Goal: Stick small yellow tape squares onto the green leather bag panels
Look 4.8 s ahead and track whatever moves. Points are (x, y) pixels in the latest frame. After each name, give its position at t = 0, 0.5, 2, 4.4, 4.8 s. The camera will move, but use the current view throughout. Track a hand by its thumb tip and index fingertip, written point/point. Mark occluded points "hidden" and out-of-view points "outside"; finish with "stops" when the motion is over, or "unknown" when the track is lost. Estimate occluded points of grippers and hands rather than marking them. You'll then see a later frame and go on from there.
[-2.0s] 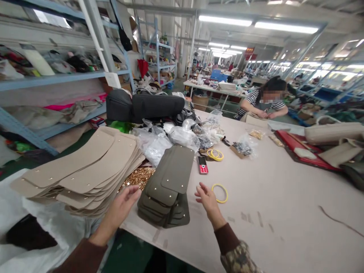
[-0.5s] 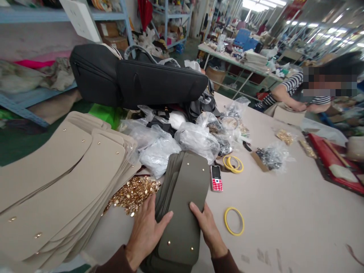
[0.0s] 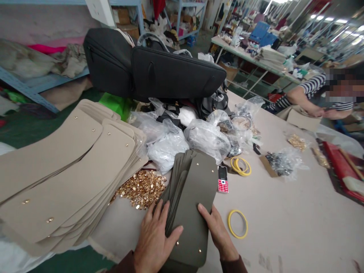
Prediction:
stack of green leather panels: (188, 206) (188, 208) (191, 208) hidden outside
left hand: (177, 227)/(168, 205) (169, 228)/(157, 205) (168, 234)/(160, 217) unknown

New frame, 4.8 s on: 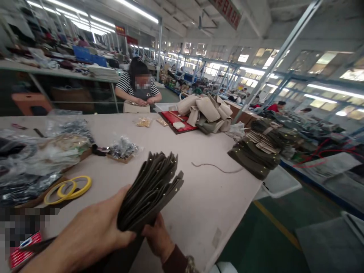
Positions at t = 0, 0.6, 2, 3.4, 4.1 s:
stack of green leather panels: (142, 205) (142, 212) (142, 220) (140, 218) (147, 187)
left hand: (130, 229)/(135, 198) (150, 211)/(154, 185) (157, 219)/(158, 190) (158, 223)/(151, 197) (144, 196)/(137, 170)
right hand: (140, 232)/(142, 205) (162, 220)/(164, 220) (172, 170)/(165, 172) (163, 226)/(145, 199) (158, 189)/(145, 169)

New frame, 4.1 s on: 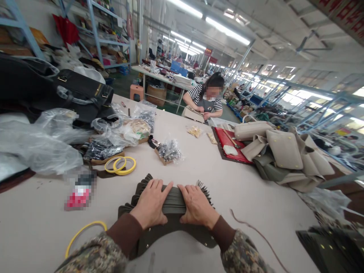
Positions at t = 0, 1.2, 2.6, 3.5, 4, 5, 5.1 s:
stack of green leather panels: (172, 211) (170, 195) (169, 220) (168, 242) (167, 239) stops
yellow tape roll: (86, 240) (86, 240) (86, 240) (86, 240) (86, 240) outside outside
left hand: (165, 220)/(172, 182) (160, 207)/(169, 172) (147, 224)/(134, 202) (147, 252)/(136, 220) (118, 250)/(120, 227) outside outside
right hand: (181, 221)/(179, 187) (174, 204)/(175, 171) (196, 212)/(205, 198) (202, 225)/(203, 207) (226, 222)/(215, 208) outside outside

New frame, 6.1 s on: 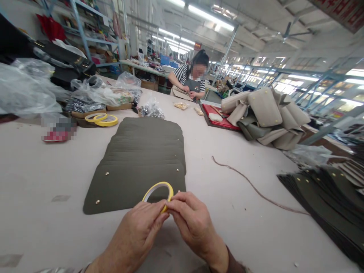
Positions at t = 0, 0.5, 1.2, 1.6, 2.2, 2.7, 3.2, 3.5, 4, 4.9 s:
yellow tape roll: (158, 198) (138, 199) (151, 175) (154, 180) (154, 180) (154, 180) (155, 181) (157, 179) (152, 176) (157, 183)
small yellow tape square: hidden hidden (183, 189) (180, 191) (176, 204) stops
left hand: (166, 213)/(170, 213) (144, 214)/(154, 200) (161, 188)/(166, 190) (160, 189)/(165, 193) (160, 190)/(164, 193) (160, 190)/(165, 193) (164, 190)/(169, 175) (165, 192)/(170, 181) (161, 187)/(163, 176) (166, 190)/(169, 193)
right hand: (173, 209)/(164, 205) (161, 210)/(155, 214) (182, 188)/(184, 192) (181, 191)/(181, 196) (183, 192)/(183, 197) (181, 190)/(178, 193) (176, 191)/(171, 184) (174, 190)/(168, 188) (177, 188)/(173, 185) (177, 185)/(175, 187)

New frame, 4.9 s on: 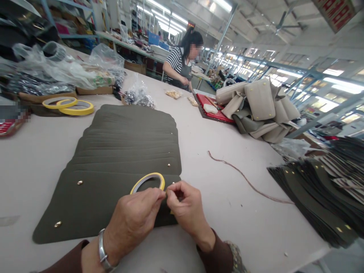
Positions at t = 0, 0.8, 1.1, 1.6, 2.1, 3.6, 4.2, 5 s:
yellow tape roll: (148, 189) (144, 184) (144, 184) (144, 184) (140, 187) (139, 188) (140, 189) (139, 191)
small yellow tape square: hidden (172, 182) (173, 184) (170, 183) (163, 220) stops
left hand: (161, 200)/(164, 202) (154, 199)/(158, 200) (154, 199)/(157, 201) (154, 198)/(159, 201) (153, 196)/(161, 182) (150, 202)/(153, 206) (149, 205)/(153, 208) (151, 204)/(153, 210)
right hand: (173, 190)/(170, 193) (174, 183)/(170, 185) (182, 179)/(181, 178) (174, 184)/(172, 188) (172, 195)/(168, 194) (173, 198)/(173, 204) (170, 206)/(168, 211) (171, 204)/(169, 210)

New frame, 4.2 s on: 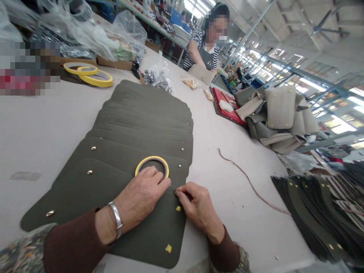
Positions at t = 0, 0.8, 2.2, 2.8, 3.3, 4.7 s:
yellow tape roll: (152, 171) (151, 173) (163, 168) (157, 162) (157, 162) (162, 167)
small yellow tape square: (176, 191) (176, 191) hidden (176, 222) stops
left hand: (159, 188)/(163, 192) (162, 187)/(163, 193) (176, 175)/(175, 181) (165, 178)/(167, 180) (164, 178)/(167, 181) (170, 179)/(177, 164)
right hand: (179, 193)/(176, 197) (180, 192)/(177, 196) (184, 177)/(181, 180) (181, 167)/(179, 170) (183, 170)/(182, 173) (179, 180)/(171, 178)

